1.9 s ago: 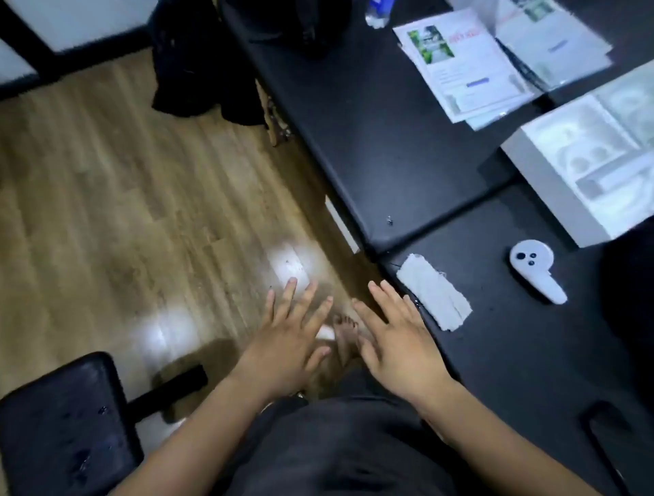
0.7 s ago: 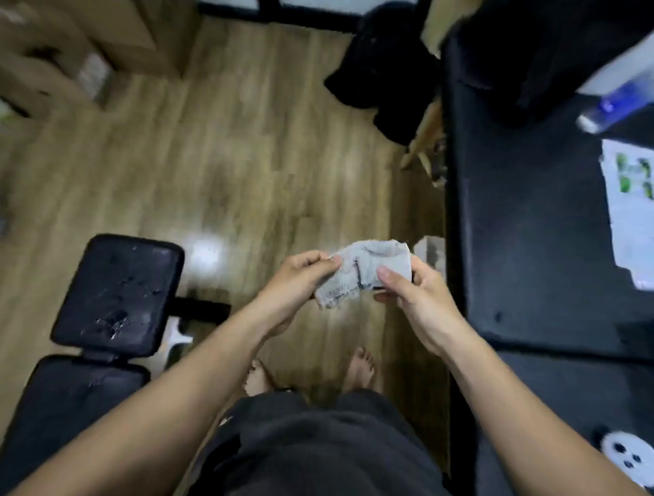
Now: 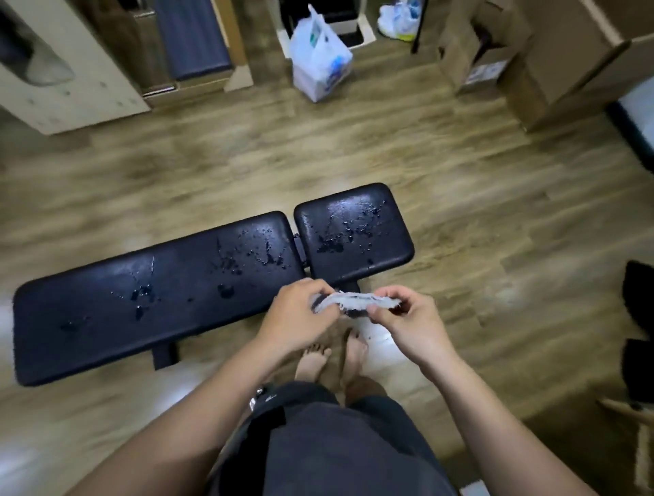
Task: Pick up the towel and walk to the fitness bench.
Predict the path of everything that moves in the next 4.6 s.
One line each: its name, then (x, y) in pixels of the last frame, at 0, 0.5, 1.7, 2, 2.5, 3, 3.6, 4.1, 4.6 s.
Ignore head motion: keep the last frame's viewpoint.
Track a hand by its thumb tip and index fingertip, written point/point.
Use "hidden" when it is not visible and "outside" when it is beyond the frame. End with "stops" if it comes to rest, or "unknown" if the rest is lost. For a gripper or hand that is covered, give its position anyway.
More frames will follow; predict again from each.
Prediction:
small white towel: (356, 302) (343, 284) (7, 373) outside (60, 370) (91, 365) (98, 418) (116, 474) (68, 446)
left hand: (339, 305)/(338, 302) (319, 270)/(319, 295) (54, 345)/(65, 355) (22, 360)/(34, 364) (60, 379)/(66, 372) (94, 359)/(100, 356) (118, 414)/(104, 397) (115, 450)/(111, 455) (77, 427)/(54, 424)
right hand: (368, 304)/(371, 299) (353, 269)/(348, 270) (60, 377)/(59, 362) (41, 376)/(51, 364) (110, 352)/(112, 354) (118, 349)/(125, 344) (126, 400)/(112, 381) (139, 432)/(136, 433) (91, 406)/(95, 406)

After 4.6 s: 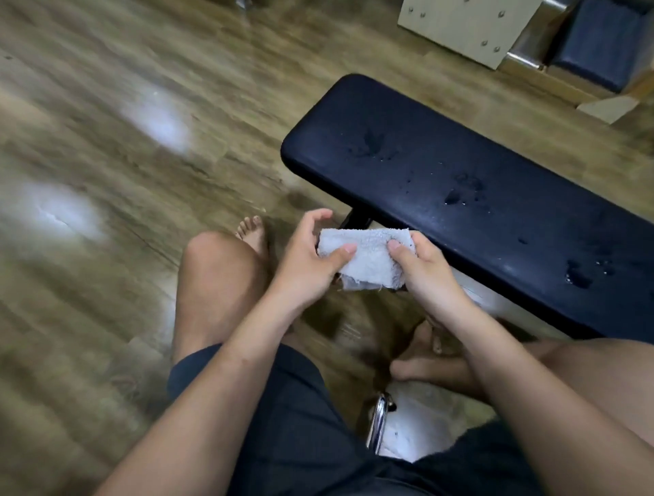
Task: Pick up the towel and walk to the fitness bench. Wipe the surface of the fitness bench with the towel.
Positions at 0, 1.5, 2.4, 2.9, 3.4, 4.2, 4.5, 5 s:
small white towel: (366, 257) (318, 175) (346, 119) (355, 92) (354, 100) (357, 93) (324, 138) (367, 90)
left hand: (351, 244)/(333, 213) (302, 154)/(300, 162) (347, 130)/(356, 108) (355, 104)/(359, 88) (354, 112)/(359, 93) (356, 106)/(363, 83) (315, 156)/(329, 121) (356, 108)/(371, 84)
right hand: (387, 238)/(380, 243) (313, 187)/(315, 172) (369, 193)/(387, 220) (368, 193)/(386, 218) stops

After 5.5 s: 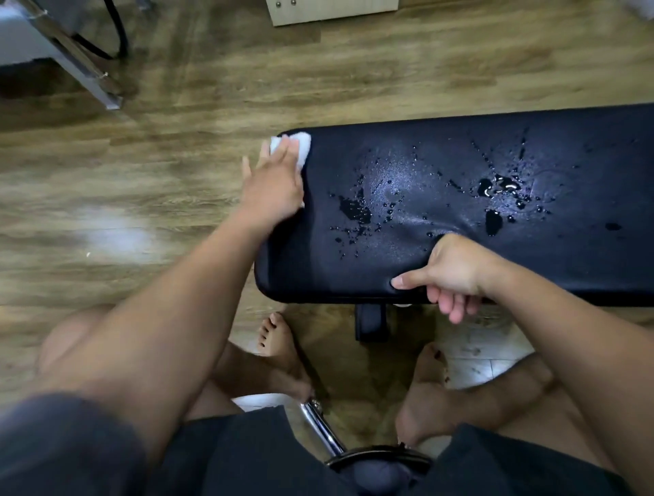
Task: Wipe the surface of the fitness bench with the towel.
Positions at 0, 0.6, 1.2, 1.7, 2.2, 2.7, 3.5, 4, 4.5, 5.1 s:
small white towel: (290, 156) (292, 229) (301, 264) (322, 148) (333, 195) (340, 199) (336, 250) (346, 193) (349, 260) (356, 249)
left hand: (293, 169)/(291, 140) (287, 263)/(292, 222) (299, 295)/(301, 244) (318, 184)/(319, 146) (336, 216)/(328, 172) (336, 238)/(340, 197) (344, 272)/(342, 223) (333, 211)/(335, 195) (337, 273)/(346, 261) (345, 262)/(353, 250)

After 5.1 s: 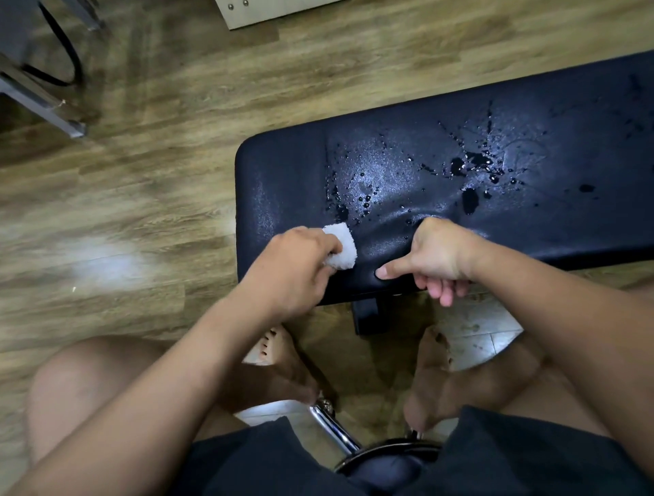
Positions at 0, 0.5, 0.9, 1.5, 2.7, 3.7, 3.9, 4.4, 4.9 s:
small white towel: (336, 248) (335, 236) (341, 227) (340, 220) (329, 264) (328, 264) (327, 274) (305, 273) (280, 239)
left hand: (328, 262)/(334, 249) (322, 226)/(328, 227) (327, 237)/(329, 222) (337, 224)/(337, 206) (322, 263)/(320, 250) (284, 270)/(276, 251) (295, 278)/(284, 253) (259, 232)/(265, 226) (307, 158)/(314, 141)
right hand: (379, 276)/(419, 286) (378, 275)/(419, 286) (378, 277)/(418, 287) (378, 275)/(418, 284) (376, 267)/(401, 286) (383, 239)/(383, 227) (368, 272)/(360, 248) (320, 234)/(320, 235) (309, 222)/(305, 211)

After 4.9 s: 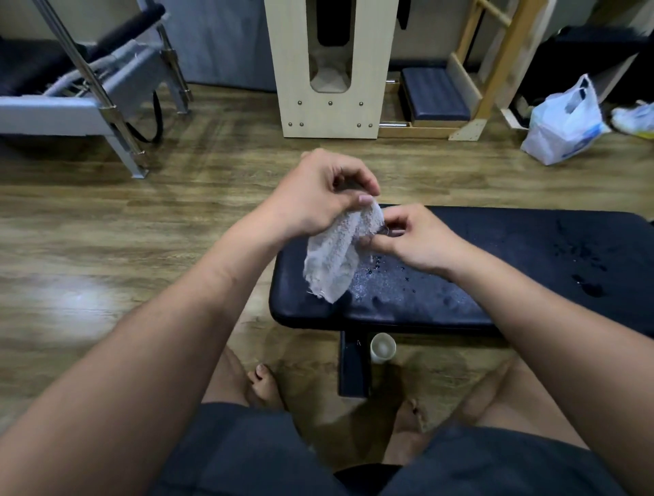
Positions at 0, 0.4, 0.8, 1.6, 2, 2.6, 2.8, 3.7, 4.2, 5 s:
small white towel: (339, 245) (353, 240) (377, 226) (377, 261) (378, 260) (375, 270) (366, 263) (361, 261) (361, 261) (359, 257)
left hand: (370, 202)/(378, 193) (301, 176)/(307, 168) (302, 192)/(298, 187) (303, 247)/(304, 248) (312, 243)/(309, 237) (367, 249)/(352, 235) (356, 239)/(353, 218) (368, 316)/(364, 307) (359, 289)/(354, 283) (353, 289)/(352, 274)
right hand: (358, 241)/(355, 236) (402, 277)/(411, 265) (452, 217)/(453, 218) (443, 250)/(444, 249) (437, 260)/(445, 255) (417, 317)/(437, 326) (380, 315)/(390, 327) (383, 305)/(388, 300) (378, 295)/(382, 292) (371, 273)/(378, 271)

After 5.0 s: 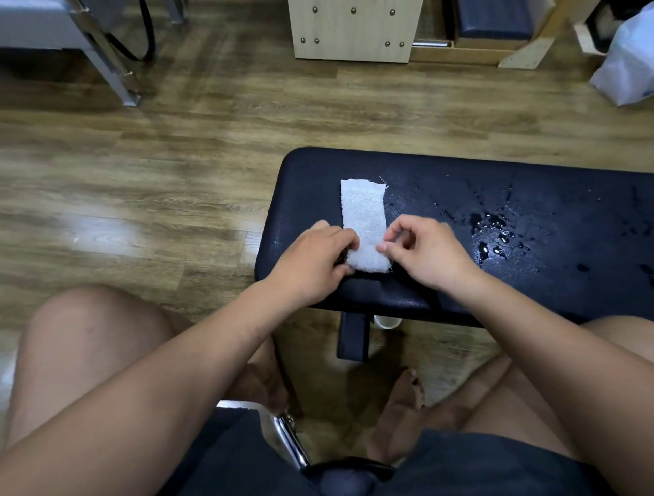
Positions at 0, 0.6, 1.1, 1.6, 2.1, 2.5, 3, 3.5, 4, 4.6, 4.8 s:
small white towel: (365, 226) (361, 247) (358, 254) (355, 260) (356, 248) (373, 225) (402, 195) (406, 163) (379, 257) (418, 307) (443, 192)
left hand: (354, 266)/(354, 247) (346, 276)/(347, 253) (344, 286)/(356, 255) (344, 287)/(351, 251) (355, 263)/(351, 234) (379, 234)/(376, 243) (341, 288)/(346, 202) (338, 288)/(346, 203) (337, 290)/(347, 205) (343, 287)/(365, 198) (362, 291)/(410, 208)
right hand: (378, 247)/(388, 245) (369, 255)/(380, 257) (365, 262)/(363, 255) (360, 255)/(366, 252) (362, 247)/(362, 227) (379, 225)/(378, 222) (408, 205)/(404, 187) (414, 166)/(415, 159) (387, 264)/(373, 248) (440, 317)/(418, 298) (460, 194)/(450, 185)

